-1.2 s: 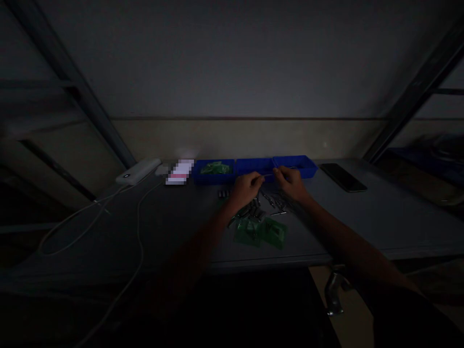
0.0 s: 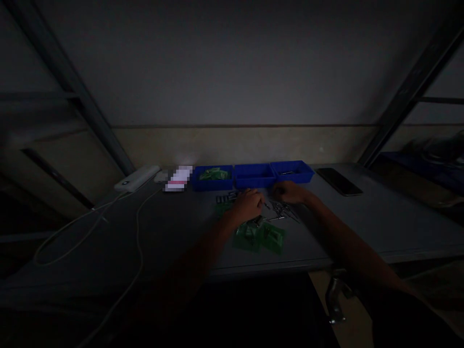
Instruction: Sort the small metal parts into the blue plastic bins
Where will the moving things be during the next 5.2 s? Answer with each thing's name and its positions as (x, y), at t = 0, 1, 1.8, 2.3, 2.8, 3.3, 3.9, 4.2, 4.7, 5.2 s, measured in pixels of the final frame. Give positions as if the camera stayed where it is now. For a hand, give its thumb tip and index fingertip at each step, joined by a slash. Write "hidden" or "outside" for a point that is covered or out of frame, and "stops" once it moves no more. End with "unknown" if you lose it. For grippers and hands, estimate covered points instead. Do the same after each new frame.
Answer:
thin metal rod: hidden hidden (265, 201) (264, 194) (261, 186) (261, 187) (260, 186) (262, 186) (277, 173) (287, 173)
left hand: (259, 203)/(263, 205) (260, 201)/(261, 203) (262, 202)/(263, 203) (258, 193)/(258, 197) (255, 188)/(258, 191) (255, 190)/(257, 190) (257, 187)/(258, 189) (256, 184)/(256, 190) (264, 194)/(263, 199) (275, 213)/(277, 215)
right hand: (277, 197)/(272, 198) (278, 195)/(277, 199) (276, 200)/(268, 198) (269, 198)/(268, 199) (265, 186)/(270, 195) (264, 186)/(268, 194) (263, 187)/(266, 193) (265, 184)/(265, 188) (283, 173)/(281, 176) (295, 171)/(294, 172)

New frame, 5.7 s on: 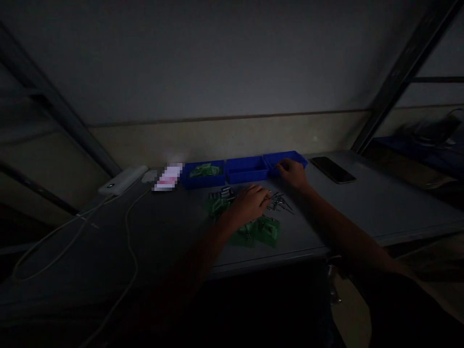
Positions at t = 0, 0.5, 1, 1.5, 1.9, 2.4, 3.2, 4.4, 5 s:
thin metal rod: hidden hidden hidden hidden (258, 185) (250, 181) (252, 177) hidden hidden
left hand: (268, 202)/(269, 201) (265, 197)/(266, 197) (263, 201)/(262, 202) (263, 201)/(262, 200) (252, 187)/(254, 189) (244, 178)/(249, 179) (246, 178)/(246, 180) (240, 184)/(243, 187) (242, 177)/(245, 183)
right hand: (278, 165)/(277, 166) (269, 168)/(269, 171) (264, 174)/(265, 178) (262, 178)/(262, 180) (260, 180)/(260, 183) (254, 183)/(253, 183) (256, 178)/(256, 181) (269, 169)/(268, 168) (255, 182)/(254, 182)

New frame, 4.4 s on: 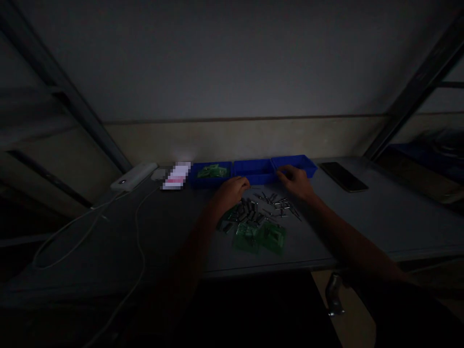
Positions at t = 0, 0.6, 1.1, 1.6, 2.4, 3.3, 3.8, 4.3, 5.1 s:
thin metal rod: hidden (256, 184) (265, 181) (291, 167) hidden hidden hidden hidden hidden
thin metal rod: hidden hidden hidden hidden hidden hidden hidden (275, 203) (271, 190)
left hand: (247, 186)/(249, 190) (250, 180)/(251, 186) (260, 189)/(260, 188) (266, 217)/(271, 218) (272, 223)/(272, 225) (268, 204)/(274, 201) (269, 204)/(272, 202) (268, 203)/(269, 203) (265, 191)/(265, 192)
right hand: (277, 173)/(276, 172) (262, 186)/(261, 186) (269, 178)/(270, 185) (298, 164)/(298, 165) (283, 168)/(282, 164) (285, 179)/(282, 185) (285, 182)/(283, 185) unknown

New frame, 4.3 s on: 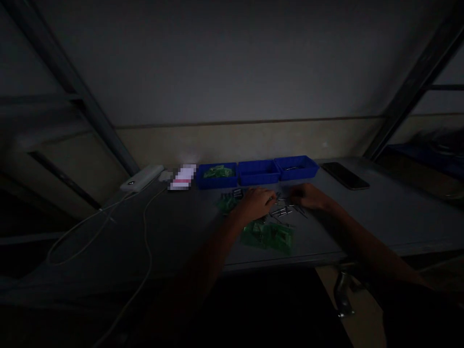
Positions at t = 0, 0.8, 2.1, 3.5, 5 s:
thin metal rod: (280, 200) (276, 188) (291, 169) hidden hidden
left hand: (273, 200)/(275, 201) (270, 189)/(270, 190) (276, 201)/(276, 198) (259, 180)/(259, 184) (260, 202)/(260, 199)

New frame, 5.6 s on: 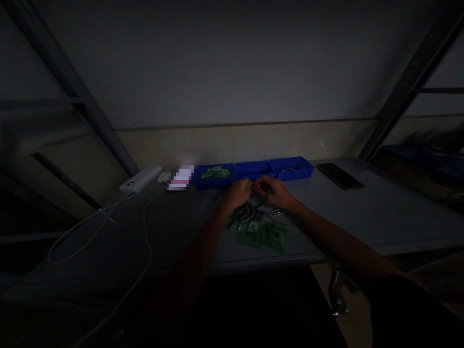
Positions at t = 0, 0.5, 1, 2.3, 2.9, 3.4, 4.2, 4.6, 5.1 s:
short metal bit: (254, 187) (269, 172) hidden hidden hidden hidden hidden hidden hidden
left hand: (250, 184)/(252, 190) (250, 209)/(256, 204) (253, 197)/(254, 200) (251, 177)/(253, 179) (249, 180)/(250, 183) (244, 194)/(245, 186) (246, 195)/(249, 190) (244, 182)/(249, 177) (252, 178)/(252, 177)
right hand: (257, 190)/(254, 188) (271, 171)/(271, 170) (268, 173)/(268, 180) (257, 184)/(257, 184) (257, 177)/(257, 175) (259, 175)/(258, 174) (256, 175)/(256, 178) (251, 187)/(250, 180) (256, 178)/(254, 181)

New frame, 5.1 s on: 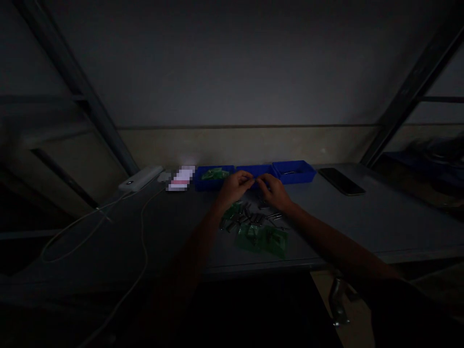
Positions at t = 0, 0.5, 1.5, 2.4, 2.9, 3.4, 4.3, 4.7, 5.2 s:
short metal bit: (256, 180) (266, 172) hidden hidden hidden hidden hidden hidden hidden
short metal bit: hidden hidden hidden (253, 187) (268, 172) hidden hidden hidden hidden
left hand: (253, 181)/(253, 179) (252, 192)/(248, 197) (248, 197)/(252, 195) (251, 177)/(252, 179) (249, 201)/(248, 202) (249, 205)/(251, 206) (254, 197)/(256, 197) (256, 197)/(257, 197) (252, 191)/(254, 192)
right hand: (257, 181)/(255, 184) (268, 174)/(265, 172) (270, 172)/(273, 175) (253, 190)/(252, 187) (269, 174)/(265, 172) (262, 179)/(262, 180) (257, 177)/(264, 184) (254, 180)/(262, 183) (260, 184)/(260, 180)

